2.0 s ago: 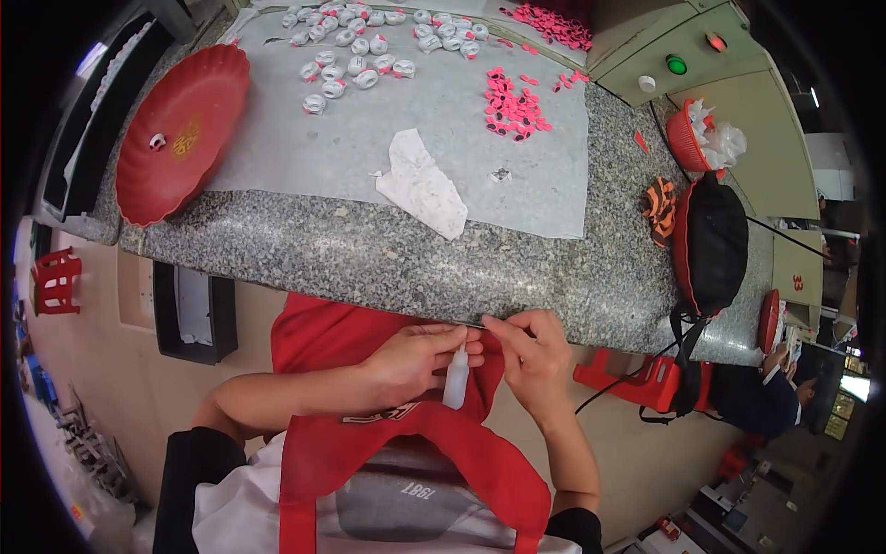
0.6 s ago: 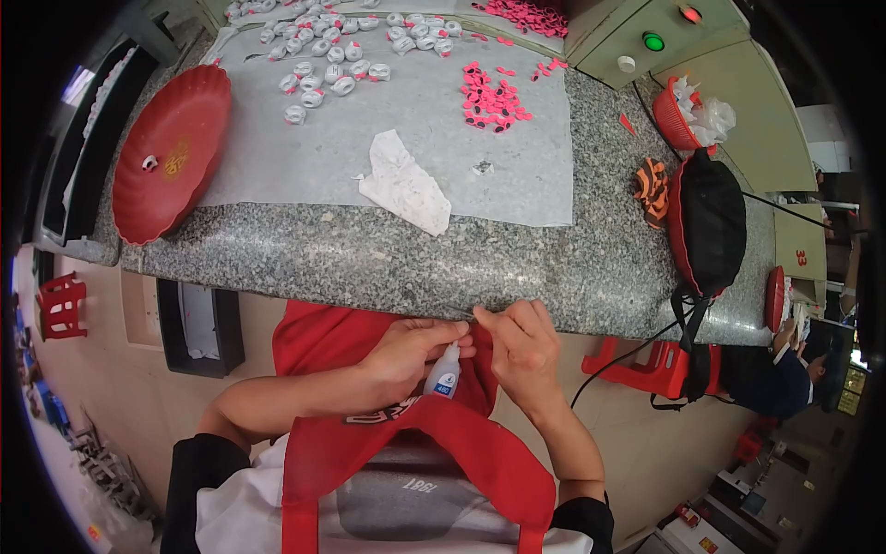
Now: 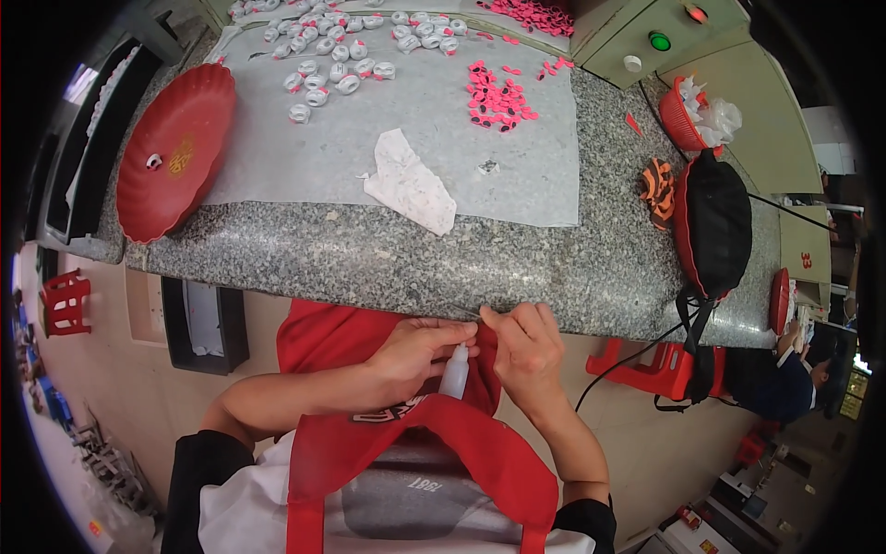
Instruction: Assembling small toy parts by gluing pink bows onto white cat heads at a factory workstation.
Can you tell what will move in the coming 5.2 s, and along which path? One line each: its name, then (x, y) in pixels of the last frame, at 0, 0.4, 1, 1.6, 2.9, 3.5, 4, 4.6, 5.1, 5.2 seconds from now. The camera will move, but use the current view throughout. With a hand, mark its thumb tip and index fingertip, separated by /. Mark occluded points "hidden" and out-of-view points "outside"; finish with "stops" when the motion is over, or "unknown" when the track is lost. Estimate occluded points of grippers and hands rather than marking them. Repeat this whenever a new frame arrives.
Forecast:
translucent glue bottle: (454, 374) (452, 374) (472, 291) (499, 274) (556, 223) (533, 219) (528, 224) (544, 223) stops
metal blade: (478, 321) (475, 319) (524, 147) stops
white cat head: (383, 71) (383, 71) (383, 71) (383, 71) (462, 120) (454, 121) stops
left hand: (468, 327)/(473, 332) (468, 327)/(473, 330) (455, 250)/(463, 244) unknown
right hand: (504, 325)/(488, 310) (503, 325)/(491, 309) (461, 311)/(476, 269) (471, 283)/(481, 245) (545, 211)/(574, 175) (504, 220)/(539, 175) (500, 224)/(528, 181) (516, 220)/(540, 180) (520, 220)/(545, 180) (522, 218)/(550, 180)

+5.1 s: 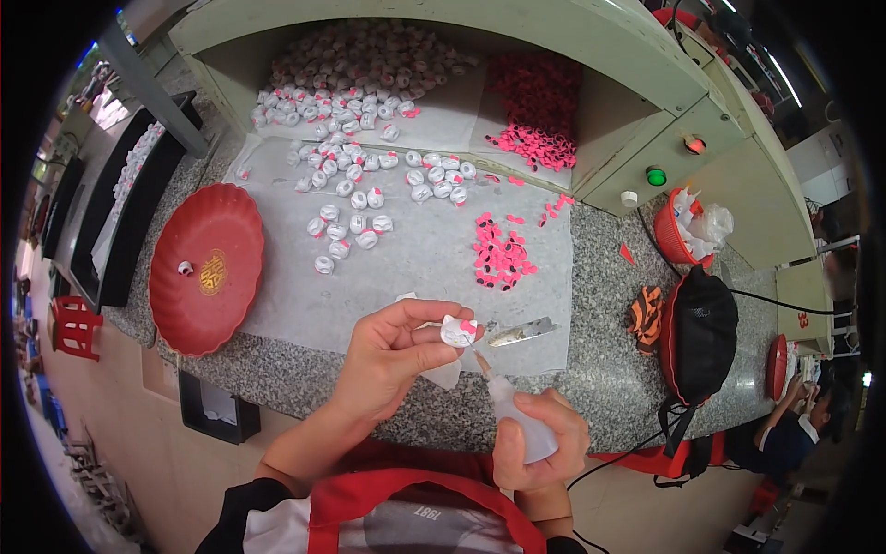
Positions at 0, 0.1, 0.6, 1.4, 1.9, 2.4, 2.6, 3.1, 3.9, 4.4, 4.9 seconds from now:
translucent glue bottle: (523, 421) (524, 422) (517, 418) (535, 325) (509, 288) (535, 307) (538, 315) (549, 330) (523, 360) (520, 356) (530, 361)
white cat head: (458, 331) (458, 329) (453, 327) (422, 300) (417, 308) (424, 315) (410, 312) (429, 309) (458, 335) (457, 335) (468, 354)
small pink and black piece: hidden hidden hidden hidden hidden (502, 325) (496, 318) (489, 325) (472, 347) (467, 343) hidden
left hand: (451, 353)/(454, 309) (450, 352)/(453, 308) (442, 346)/(448, 302) (432, 328)/(434, 288) (421, 327)/(420, 291) (425, 333)/(426, 298) (420, 333)/(421, 297) (442, 333)/(440, 299) (454, 351)/(465, 319) (451, 343)/(459, 315) (456, 366)/(458, 341)
right hand: (506, 413)/(525, 393) (507, 413)/(529, 393) (500, 411)/(518, 387) (525, 327)/(527, 314) (495, 293)/(500, 284) (504, 312)/(502, 306) (504, 317)/(501, 310) (497, 326)/(500, 316) (474, 353)/(481, 331) (469, 351)/(475, 332) (473, 366)/(485, 344)

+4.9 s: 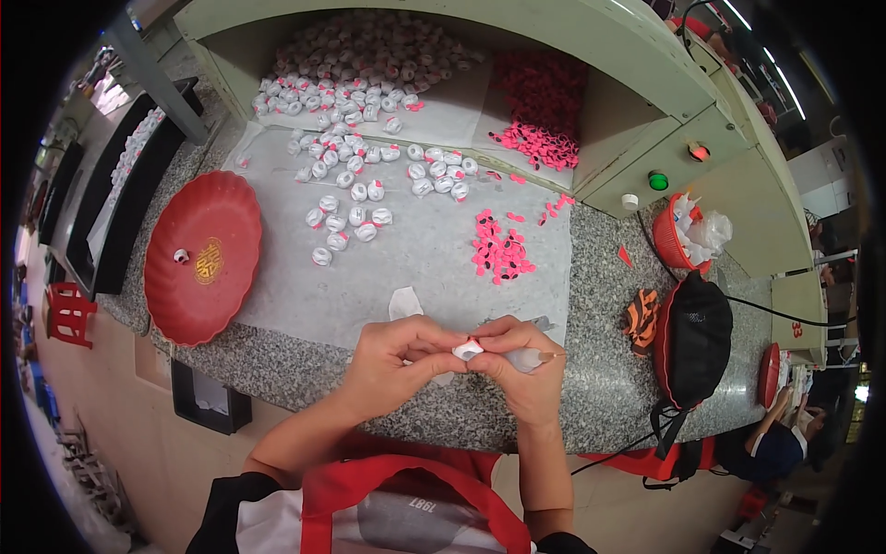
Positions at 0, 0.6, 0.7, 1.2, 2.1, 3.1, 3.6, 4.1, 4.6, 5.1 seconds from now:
translucent glue bottle: (526, 359) (426, 320) (420, 322) (490, 330) (518, 401) (502, 403) (532, 401) (503, 394) (525, 403) (519, 401)
white cat head: (467, 350) (343, 305) (270, 259) (205, 215) stops
white cat head: (375, 191) (375, 191) (375, 191) (399, 228) (456, 315) (451, 318) (471, 313) (419, 300) (458, 312) (459, 313)
left hand: (452, 362)/(455, 337) (356, 316)/(359, 296) (287, 281)/(283, 260) (376, 223)/(395, 200) (455, 333)/(456, 296) (450, 334)/(447, 299) (464, 331)/(461, 295) (418, 315)/(416, 272) (456, 333)/(454, 295) (457, 335)/(453, 298)
right hand: (469, 362)/(482, 341) (379, 322)/(389, 312) (384, 324)/(393, 313) (472, 338)/(493, 309) (499, 395)/(525, 370) (484, 391)/(502, 373) (508, 382)/(529, 367) (485, 384)/(506, 364) (505, 391)/(529, 374) (502, 386)/(524, 370)

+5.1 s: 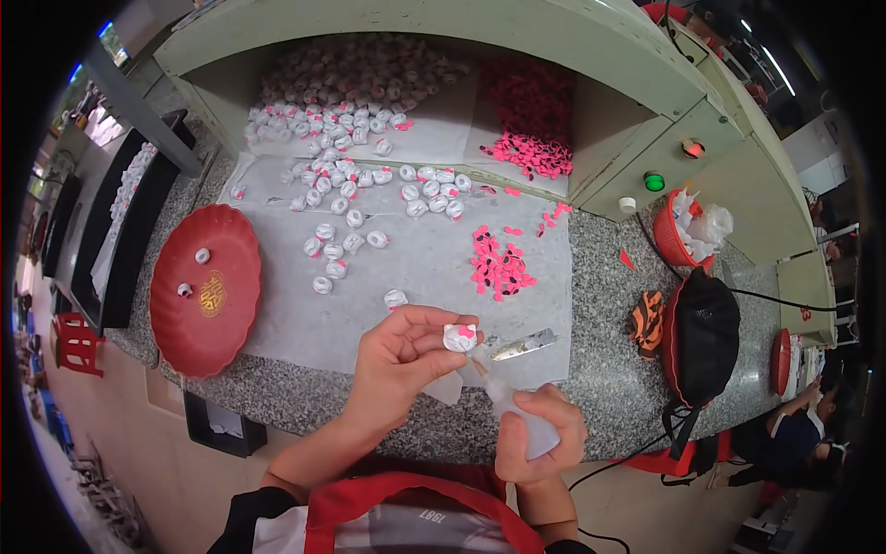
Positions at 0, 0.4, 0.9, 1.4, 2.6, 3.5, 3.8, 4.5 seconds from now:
translucent glue bottle: (523, 421) (527, 417) (526, 421) (548, 298) (513, 365) (499, 369) (494, 385) (528, 374)
white cat head: (460, 337) (456, 334) (458, 338) (453, 341) (445, 341) (449, 339) (446, 353) (482, 367)
left hand: (458, 358)/(453, 322) (456, 355)/(451, 320) (456, 359)/(453, 321) (440, 360)/(438, 324) (449, 357)/(452, 320) (451, 350)/(458, 326) (438, 347)/(440, 319) (456, 372)/(451, 346)
right hand: (505, 407)/(526, 391) (511, 403)/(532, 389) (506, 407)/(523, 392) (526, 299)/(533, 290) (465, 362)/(476, 352) (476, 359)/(482, 348) (476, 369)/(485, 346) (477, 373)/(486, 359)

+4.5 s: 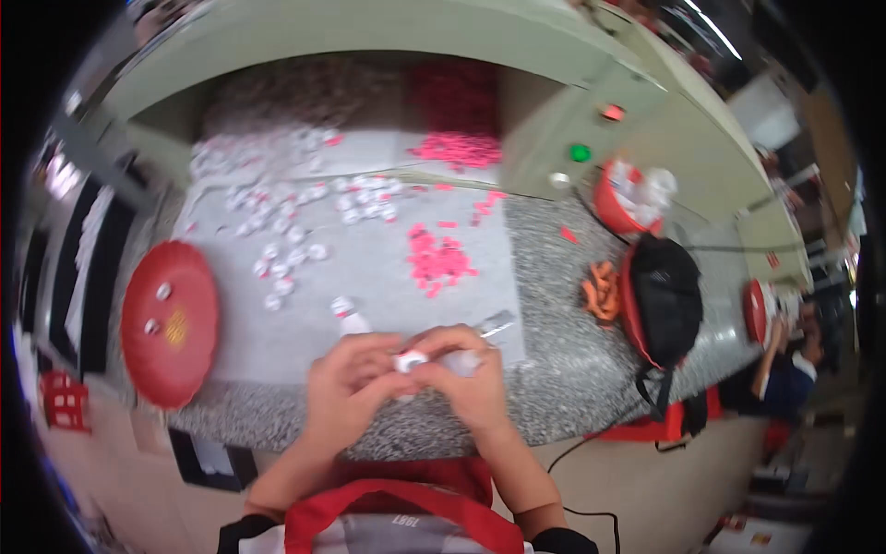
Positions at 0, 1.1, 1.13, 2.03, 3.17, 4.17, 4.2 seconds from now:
translucent glue bottle: (462, 361) (428, 351) (425, 352) (455, 405) (454, 411) (476, 311) (467, 305)
white cat head: (410, 361) (139, 305) stops
white cat head: (284, 285) (276, 286) (285, 288) (374, 335) (368, 337) (343, 339) (342, 341)
left hand: (393, 372)/(383, 348) (288, 299)/(274, 284) (294, 298)/(277, 283) (380, 354)/(372, 316) (378, 357)/(371, 318) (361, 361)/(352, 323) (361, 361)/(353, 324)
right hand: (412, 369)/(418, 354) (409, 358)/(419, 327) (411, 357)/(421, 325) (434, 398)/(450, 375) (436, 403)/(449, 382) (452, 312)/(458, 301) (446, 304)/(453, 292)

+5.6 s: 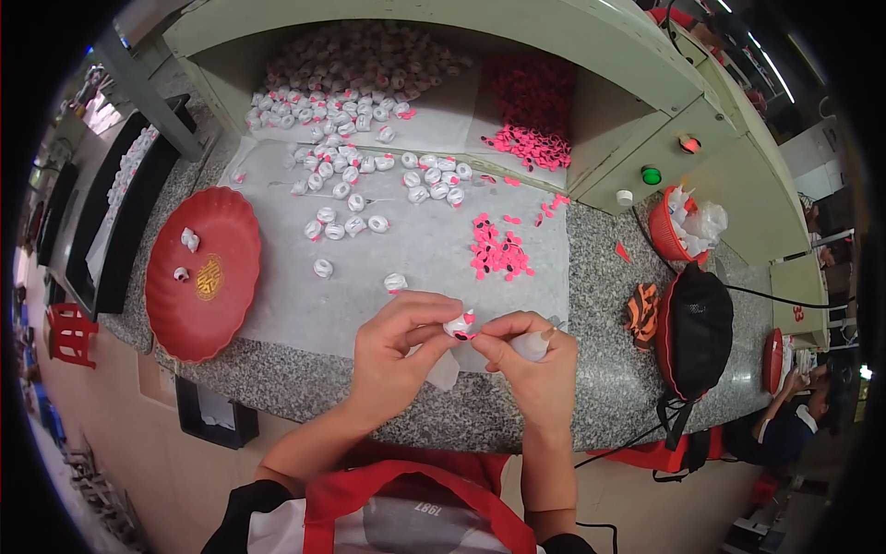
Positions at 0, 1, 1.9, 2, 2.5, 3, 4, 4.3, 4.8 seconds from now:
translucent glue bottle: (532, 345) (529, 352) (471, 343) (466, 341) (532, 353) (521, 399) (523, 408) (533, 404) (524, 387)
white cat head: (458, 325) (483, 338) (245, 243) (199, 231) stops
white cat head: (378, 223) (378, 223) (378, 223) (378, 223) (443, 310) (440, 317) (441, 320) (451, 324) (441, 316)
left hand: (449, 340)/(455, 309) (459, 351)/(458, 319) (277, 254)/(267, 226) (324, 231)/(324, 204) (446, 325)/(452, 295) (445, 334)/(440, 298) (443, 339)/(441, 297) (451, 347)/(447, 302) (441, 338)/(437, 298)
right hand: (477, 339)/(484, 329) (476, 349)/(490, 328) (424, 341)/(437, 325) (427, 344)/(441, 321) (516, 358)/(529, 328) (498, 393)/(523, 372) (499, 398)/(520, 378) (508, 396)/(530, 376) (506, 377)/(530, 357)

